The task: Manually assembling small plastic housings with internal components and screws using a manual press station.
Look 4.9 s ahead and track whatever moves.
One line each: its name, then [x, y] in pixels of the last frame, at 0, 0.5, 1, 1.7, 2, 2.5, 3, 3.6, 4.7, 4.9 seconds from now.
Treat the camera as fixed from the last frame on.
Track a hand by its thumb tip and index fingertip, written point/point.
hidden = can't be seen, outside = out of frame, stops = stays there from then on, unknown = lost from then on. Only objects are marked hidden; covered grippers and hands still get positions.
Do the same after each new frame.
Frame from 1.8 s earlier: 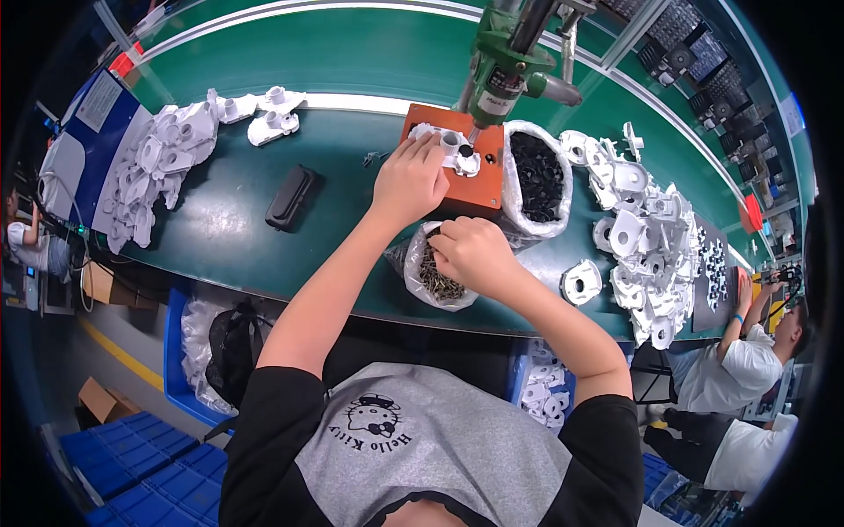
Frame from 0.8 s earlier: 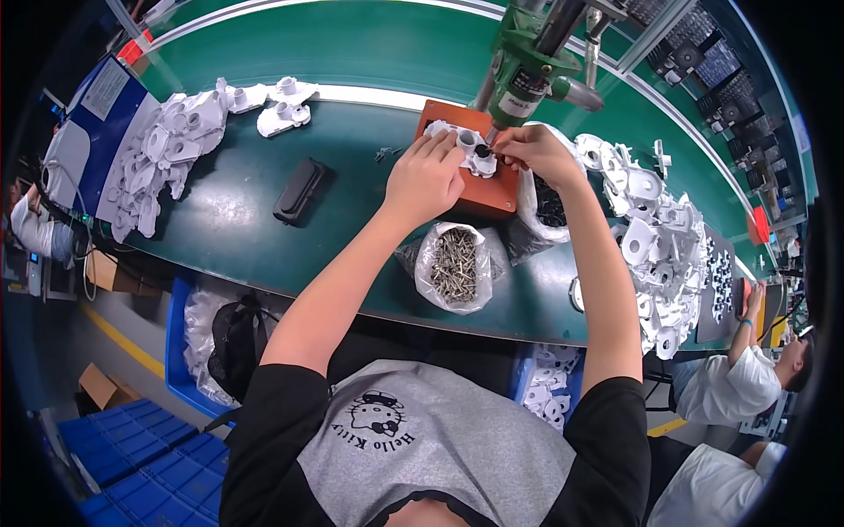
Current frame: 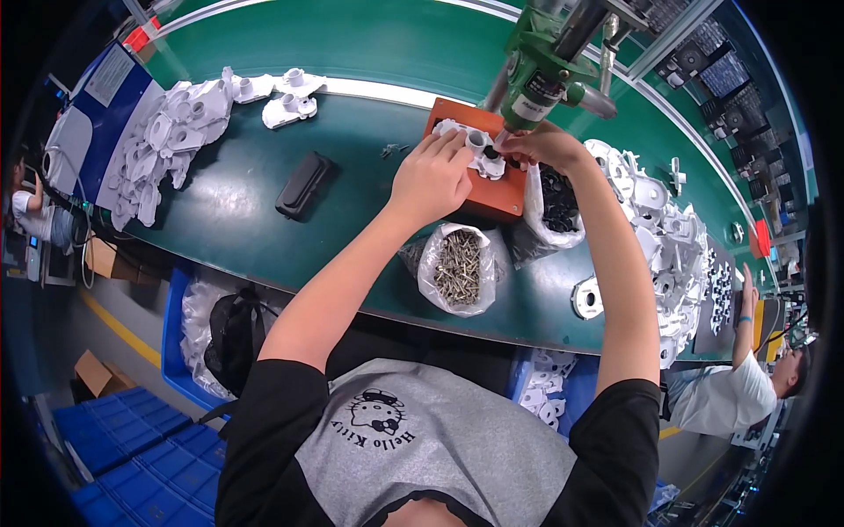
white plastic housing assembly: [473, 145] [473, 145] [473, 145] [473, 145] [467, 149] [440, 97] hidden hidden [422, 19] [422, 19]
white plastic housing plate: [588, 298] [588, 298] [588, 298] [588, 298] [588, 298] [594, 300] [594, 300] [588, 296] [461, 293] [465, 288]
white housing half with socket: [299, 83] [299, 83] [299, 83] [299, 83] [299, 83] [299, 83] [299, 83] [300, 85] [437, 297] [441, 294]
metal press lever with red knob: [607, 63] [609, 65] [628, 183] [618, 59] [611, 51] stops
left hand: [460, 167]/[463, 152] [460, 175]/[465, 158] [462, 181]/[467, 161] [461, 168]/[461, 133] [454, 169]/[455, 129] [442, 100]/[442, 75] [350, 48]/[339, 28] [294, 92]/[280, 83] [433, 248]/[458, 254] [433, 250]/[454, 264]
right hand: [497, 145]/[506, 147] [624, 21]/[605, 19] [582, 260]/[578, 231] [661, 55]/[638, 17] [622, 205]/[611, 191] [582, 312]/[579, 306] [577, 308]/[577, 306] [572, 294]/[604, 283] [438, 316]/[444, 258] [447, 317]/[456, 254]

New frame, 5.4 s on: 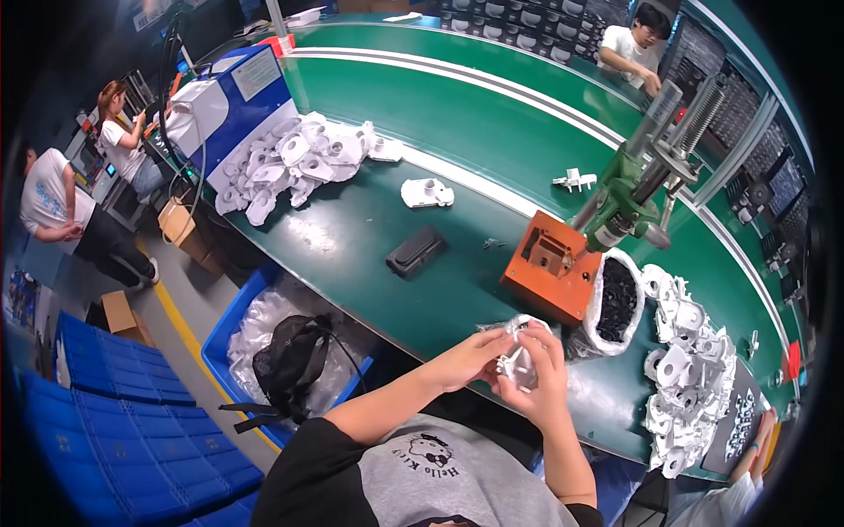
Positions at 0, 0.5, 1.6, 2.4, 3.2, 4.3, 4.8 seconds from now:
white plastic housing plate: [524, 364] [536, 369] [535, 362] [566, 382] [568, 262] [557, 264] [557, 261]
white housing half with socket: [510, 362] [522, 369] [524, 357] [569, 363] [565, 251] [558, 254] [559, 252]
left hand: [511, 330]/[522, 342] [529, 343]/[528, 356] [521, 338]/[519, 354] [537, 385]/[562, 367] [548, 262]/[552, 259] [545, 274]/[545, 267] [547, 274]/[548, 264]
right hand: [501, 377]/[518, 339] [515, 381]/[537, 342] [509, 377]/[545, 332] [579, 348]/[554, 328] [599, 321]/[600, 313] [571, 267]/[574, 265] [566, 276]/[570, 266]

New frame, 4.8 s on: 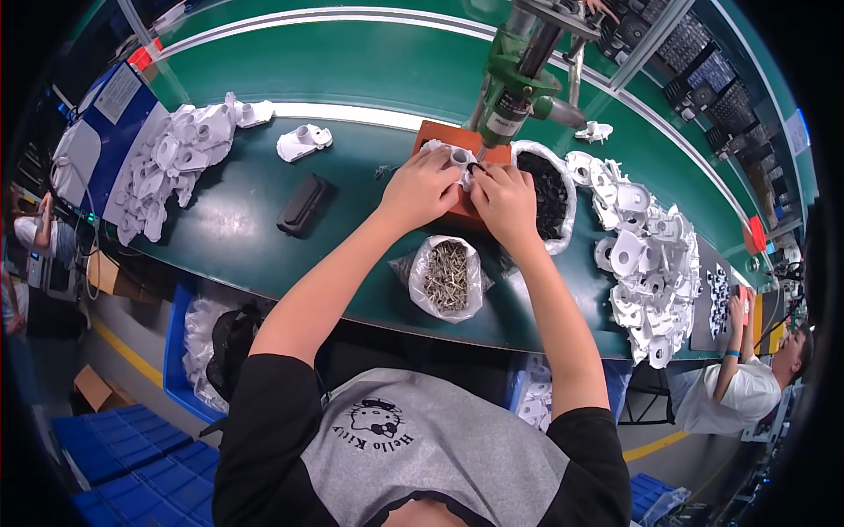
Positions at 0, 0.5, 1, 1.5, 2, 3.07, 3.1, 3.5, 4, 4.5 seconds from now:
metal press lever with red knob: [576, 69] [576, 69] [576, 69] [576, 69] [576, 69] [576, 69] [576, 69] [576, 69] [576, 69] [630, 63]
small metal pin: hidden hidden hidden hidden [437, 250] [483, 166] [483, 166] [482, 166] hidden hidden
right hand: [475, 183]/[476, 171] [470, 255]/[472, 247] [443, 259]/[442, 254] [439, 253]/[448, 257] [444, 255]/[450, 256] [487, 165]/[487, 169] [487, 165]/[488, 169] [481, 165]/[491, 170] [568, 78]/[557, 80] outside

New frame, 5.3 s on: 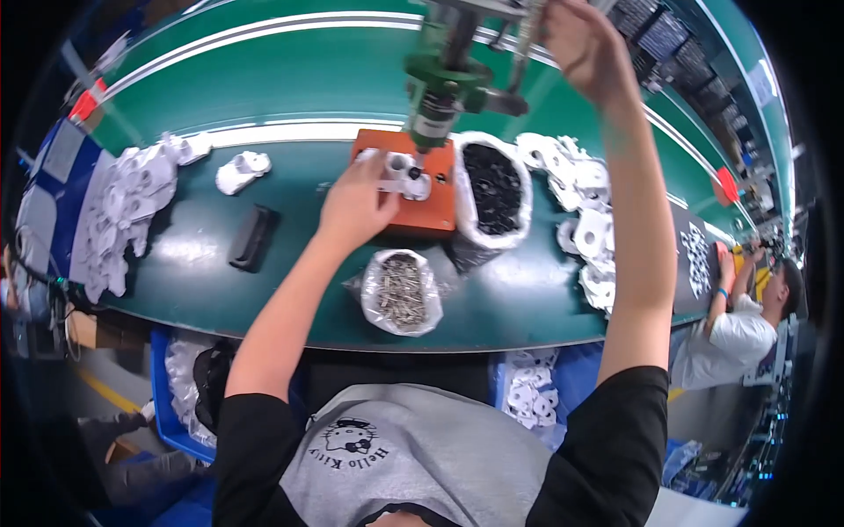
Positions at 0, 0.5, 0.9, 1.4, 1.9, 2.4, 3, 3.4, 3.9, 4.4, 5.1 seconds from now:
white plastic housing plate: [405, 180] [413, 181] [332, 160] [323, 135] [314, 110] [376, 74] stops
white housing half with socket: [397, 166] [400, 171] [330, 154] [320, 130] [310, 105] [360, 62] stops
white housing half with socket: [243, 171] [243, 171] [243, 171] [243, 171] [243, 171] [239, 168] [425, 286] [421, 292] [434, 302] [426, 297] [451, 261]
white plastic housing plate: [592, 233] [593, 231] [593, 229] [594, 228] [584, 235] [527, 253] [433, 284] [430, 290] [444, 300] [435, 295] [453, 266]
left hand: [389, 189]/[382, 155] [391, 183]/[388, 152] [313, 121]/[308, 124] [348, 156]/[330, 141] [330, 116]/[315, 110] [247, 162]/[244, 154] [415, 260]/[420, 248] [409, 269]/[413, 258] [422, 281]/[423, 273] [415, 273]/[421, 266] [430, 279]/[418, 269]
right hand: [623, 23]/outside [581, 241]/[591, 212] [572, 257]/[591, 221] [585, 249]/[593, 225] [588, 247]/[589, 236] [561, 244]/[541, 245] [424, 288]/[436, 218] [424, 287]/[425, 231] [440, 283]/[436, 249] [431, 279]/[430, 238] [484, 253]/[475, 221]

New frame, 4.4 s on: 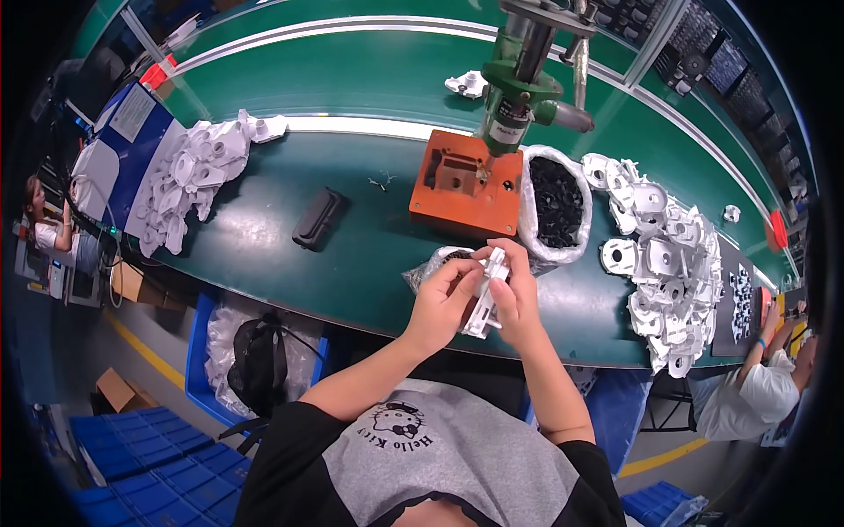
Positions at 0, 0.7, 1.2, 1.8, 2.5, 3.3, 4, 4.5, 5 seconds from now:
white housing half with socket: [483, 294] [507, 263] [474, 172] stops
white plastic housing plate: [491, 295] [509, 269] [482, 180] stops
small black plastic insert: hidden hidden hidden [560, 191] [483, 178] stops
small metal pin: hidden hidden hidden hidden hidden hidden hidden [477, 260] [498, 174]
left hand: [475, 273]/[481, 268] [488, 281]/[478, 270] [453, 189]/[455, 180] [454, 194]/[454, 185] [456, 196]/[458, 188] stops
right hand: [489, 280]/[493, 242] [542, 263]/[537, 232] [554, 196]/[553, 188] [560, 195]/[561, 192] [491, 185]/[493, 182] [482, 276]/[479, 267] [477, 281]/[477, 273] [485, 263]/[485, 258] [501, 171]/[501, 175]

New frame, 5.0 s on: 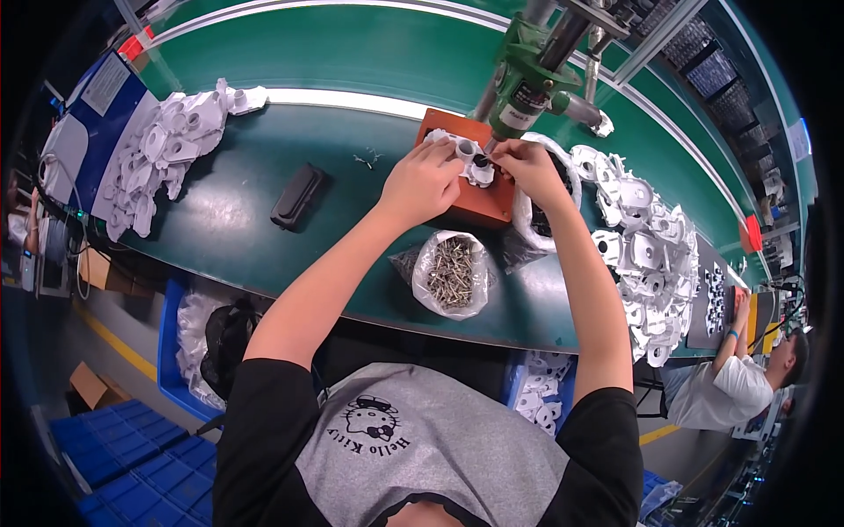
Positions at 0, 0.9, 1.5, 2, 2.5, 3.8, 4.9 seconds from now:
white housing half with socket: [466, 154] [466, 154] [466, 154] [466, 154] [466, 154] [409, 74] [444, 73]
white plastic housing plate: [473, 166] [473, 166] [473, 166] [473, 166] [473, 166] [414, 76] [444, 77]
white housing half with socket: hidden hidden hidden hidden hidden [133, 172] [152, 143]
metal press lever with red knob: [592, 69] [592, 69] [590, 64] [597, 189] [610, 64] [591, 58] [591, 58]
left hand: [451, 176]/[454, 167] [451, 176]/[453, 165] [450, 179]/[456, 166] [449, 180]/[456, 168] [444, 174]/[449, 148] [409, 61]/[399, 51] [151, 145]/[152, 147]
right hand: [492, 155]/[492, 158] [486, 155]/[490, 159] outside [523, 331]/[553, 314] outside [610, 302]/[636, 290] [637, 303]/[647, 296]

